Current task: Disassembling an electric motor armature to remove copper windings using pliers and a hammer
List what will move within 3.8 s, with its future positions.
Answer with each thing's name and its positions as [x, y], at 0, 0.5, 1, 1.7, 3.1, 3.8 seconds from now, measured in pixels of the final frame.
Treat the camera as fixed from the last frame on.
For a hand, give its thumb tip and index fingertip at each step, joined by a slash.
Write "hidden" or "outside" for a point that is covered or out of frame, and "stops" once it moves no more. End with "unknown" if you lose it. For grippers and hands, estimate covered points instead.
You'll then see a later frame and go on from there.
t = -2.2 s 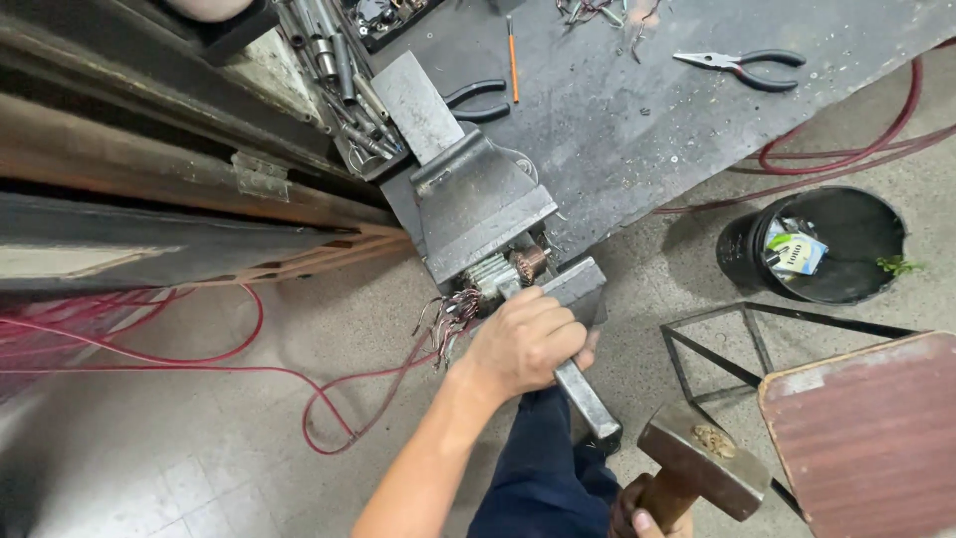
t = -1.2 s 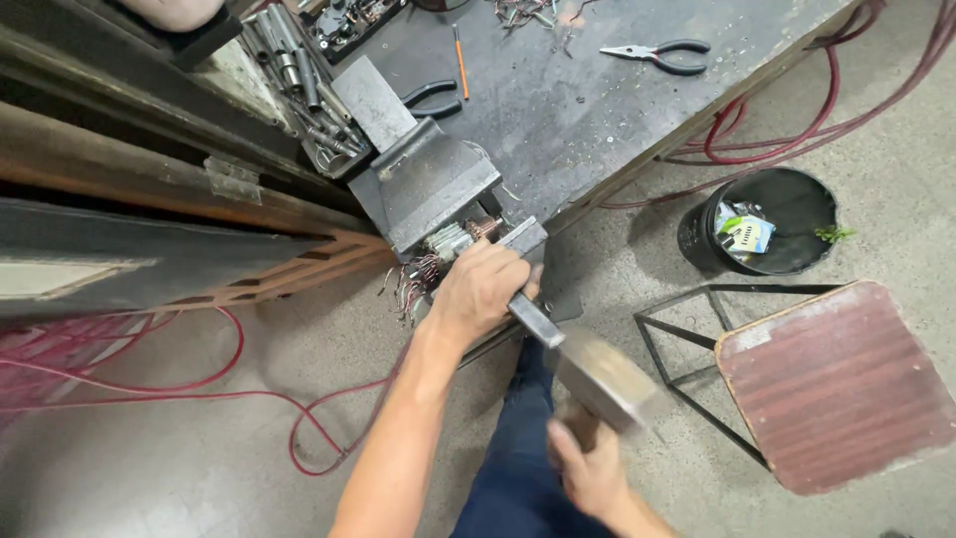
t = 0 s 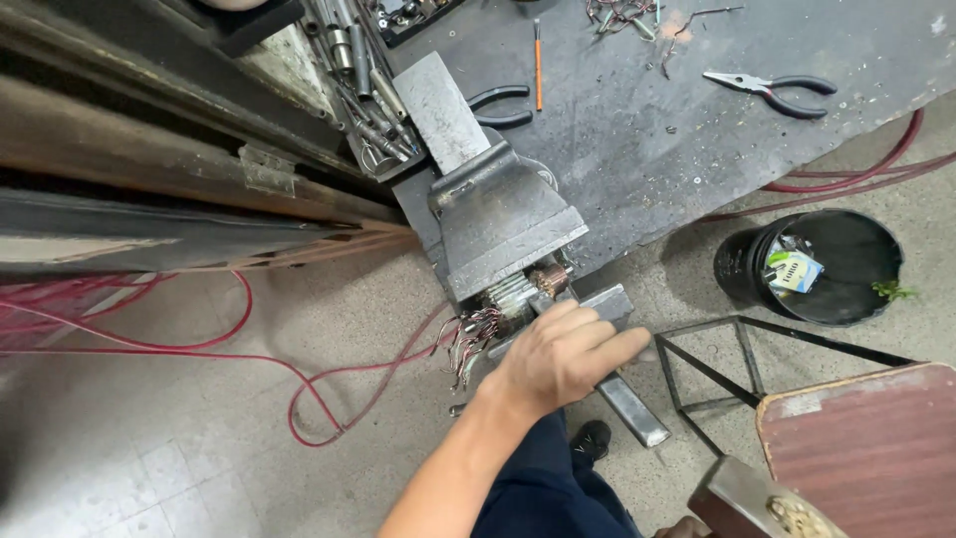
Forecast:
wooden-handled sledge hammer: hidden [707, 495] [730, 485] [762, 471] [580, 217] [580, 217]
flat steel chisel: [605, 380] [619, 375] [625, 346] [586, 391] [675, 427] [664, 454]
left hand: [628, 345]/[643, 337] [652, 341]/[636, 328] [656, 329]/[634, 321] [627, 358]/[636, 359] [684, 433]/[678, 429] [661, 451]/[668, 451]

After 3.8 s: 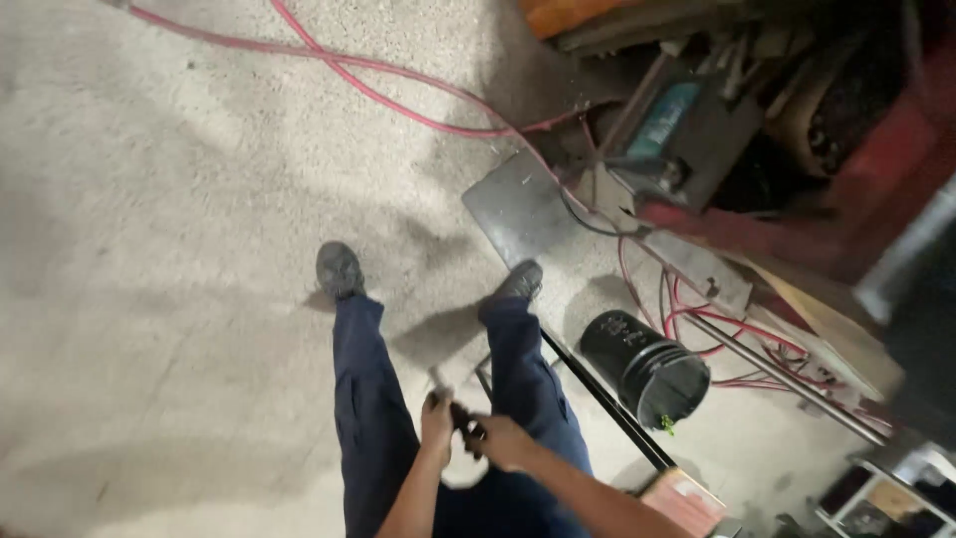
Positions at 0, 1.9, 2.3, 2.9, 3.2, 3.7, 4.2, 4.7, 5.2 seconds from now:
flat steel chisel: [447, 396] hidden hidden [464, 293] [448, 243] [916, 355] outside outside outside
motor armature with copper windings: hidden [517, 126] [489, 115] [467, 183] [493, 224] outside outside outside outside
left hand: [450, 393]/[452, 399] [355, 374]/[359, 378] [322, 366]/[332, 367] [460, 288]/[462, 283] [476, 234]/[482, 249] outside/[859, 363] outside outside outside
right hand: [468, 442]/[461, 431] [518, 117]/[520, 116] [495, 120]/[490, 138] [479, 203]/[492, 207] [483, 286]/[502, 275] [836, 525]/[840, 426] outside outside outside

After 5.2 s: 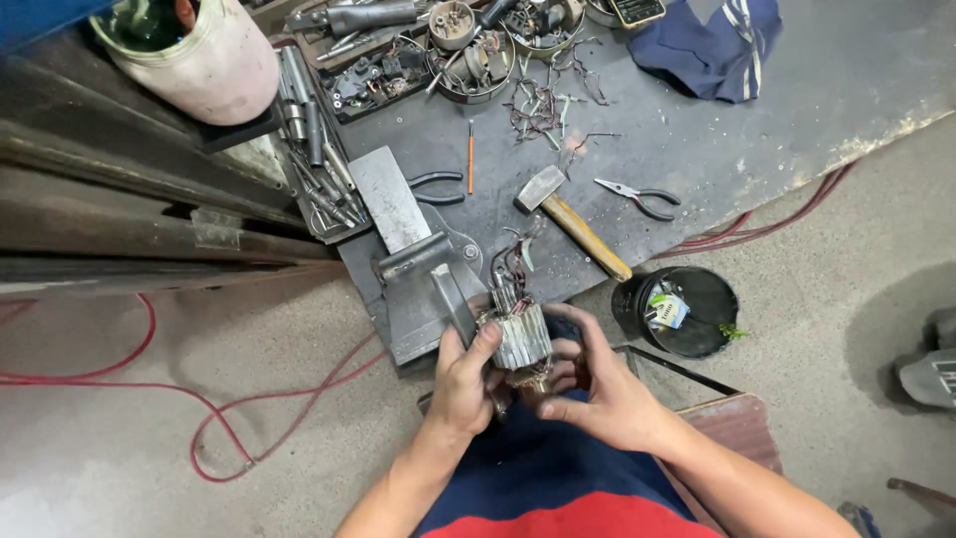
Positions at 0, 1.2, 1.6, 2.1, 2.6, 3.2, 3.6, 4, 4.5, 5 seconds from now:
flat steel chisel: [463, 323] [625, 229] [525, 230] [604, 152] stops
motor armature with copper windings: [520, 335] [679, 238] [679, 249] [682, 249] [611, 241] [652, 234] [664, 240] [673, 251] [672, 246] [548, 214]
left hand: [496, 325]/[495, 301] [592, 232]/[581, 198] [524, 214]/[495, 223] [628, 214]/[656, 211] [608, 222]/[611, 197] [665, 183]/[663, 171] [691, 185]/[681, 178] [702, 200]/[695, 189] [672, 187]/[695, 205] [529, 204]/[538, 177]
right hand: [539, 411]/[544, 313] [695, 272]/[693, 203] [718, 242]/[720, 220] [755, 200]/[707, 183] [650, 221]/[646, 157] [681, 255]/[694, 212] [688, 268]/[707, 228] [700, 290]/[734, 237] [709, 267]/[736, 220] [629, 237]/[642, 209]

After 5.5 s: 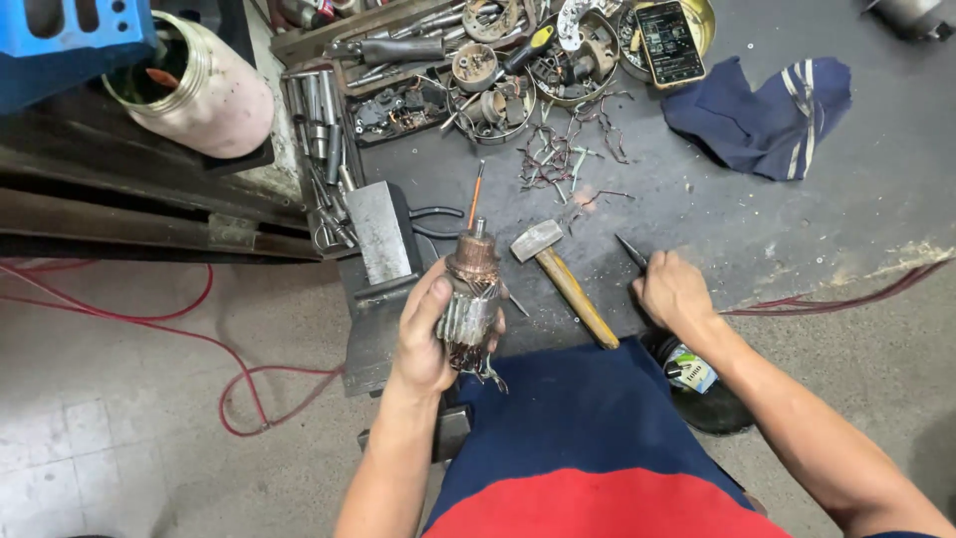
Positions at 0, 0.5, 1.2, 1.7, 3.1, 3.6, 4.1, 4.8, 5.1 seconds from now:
motor armature with copper windings: [471, 311] [505, 304] [530, 301] [484, 308] [378, 302] [502, 318] [531, 327] [536, 320] [490, 321]
needle-nose pliers: [639, 260] [602, 394] [598, 385] [587, 402] [590, 447] [564, 415] [575, 422] [590, 407] [607, 389]
left hand: [446, 286]/[486, 262] [504, 320]/[517, 260] [556, 342]/[517, 259] [493, 341]/[446, 273] [338, 280]/[364, 238] [488, 335]/[517, 274] [548, 382]/[537, 291] [529, 344]/[535, 280] [449, 289]/[512, 273]
right hand: [636, 287]/[654, 272] [621, 407]/[580, 430] [625, 389]/[598, 419] [604, 423]/[574, 441] [596, 469]/[608, 481] [592, 443]/[543, 484] [592, 450]/[534, 464] [586, 437]/[595, 441] [609, 422]/[585, 421]

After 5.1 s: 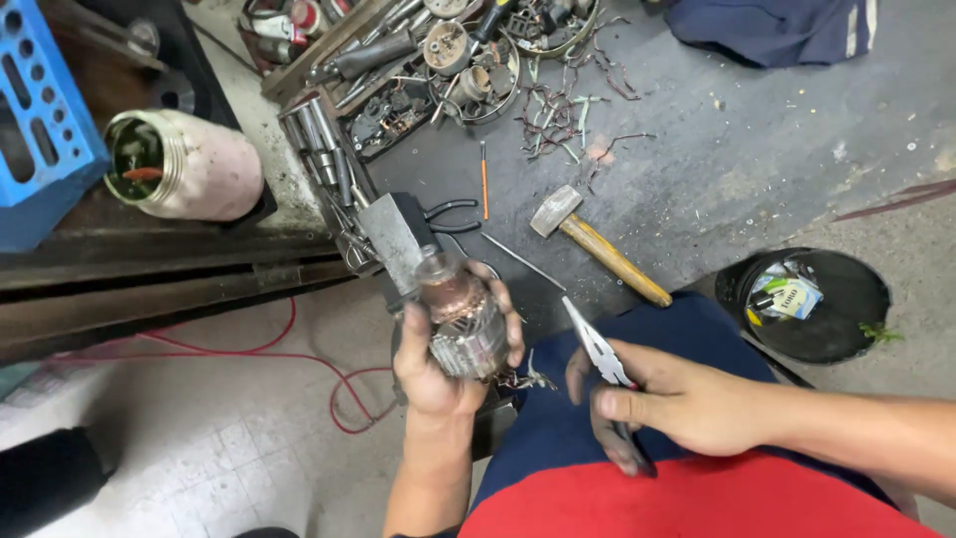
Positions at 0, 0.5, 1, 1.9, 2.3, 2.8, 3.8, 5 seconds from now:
motor armature with copper windings: [466, 329] [485, 345] [484, 343] [484, 325] [505, 338] [511, 336] [517, 333] [501, 289]
needle-nose pliers: [611, 371] [618, 379] [646, 364] [598, 338] [595, 319] [613, 333] [618, 378] [603, 345]
left hand: [414, 309]/[483, 275] [443, 313]/[514, 288] [472, 378]/[504, 294] [489, 336]/[481, 275] [483, 309]/[517, 289] [490, 287]/[543, 283] [528, 311]/[555, 290] [529, 292]/[543, 273]
right hand: [600, 413]/[585, 411] [617, 408]/[572, 360] [666, 391]/[606, 304] [600, 357]/[598, 336] [619, 316]/[601, 293] [612, 360]/[620, 351] [622, 402]/[604, 429] [598, 373]/[597, 357]

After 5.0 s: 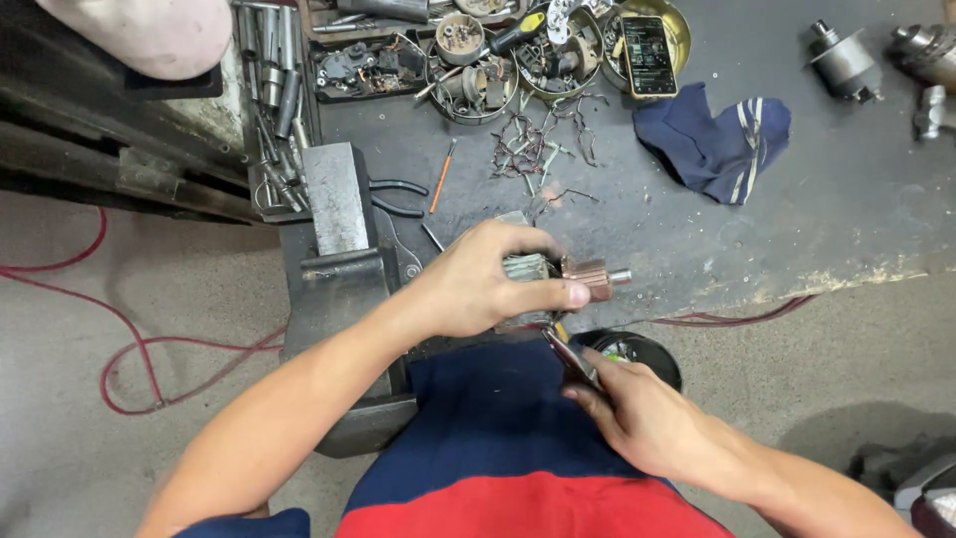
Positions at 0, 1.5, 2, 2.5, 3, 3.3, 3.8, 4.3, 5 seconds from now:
motor armature with copper windings: [535, 281] [545, 282] [550, 300] [536, 293] [558, 300] [554, 299] [550, 280] [557, 303] [522, 264]
needle-nose pliers: [575, 363] [561, 352] [573, 375] [543, 371] [556, 377] [573, 362] [555, 351] [545, 385] [550, 370]
left hand: [583, 288]/[569, 279] [589, 277]/[584, 258] [574, 287]/[590, 271] [561, 285]/[570, 259] [583, 301]/[595, 265] [583, 267]/[602, 261] [590, 276]/[585, 244] [582, 305]/[591, 258] [527, 211]/[562, 235]
right hand: [568, 389]/[564, 375] [564, 370]/[573, 341] [563, 441]/[607, 417] [559, 404]/[562, 393] [543, 395]/[539, 372] [560, 402]/[539, 433] [552, 379]/[556, 368] [536, 411]/[563, 419] [541, 392]/[555, 396]

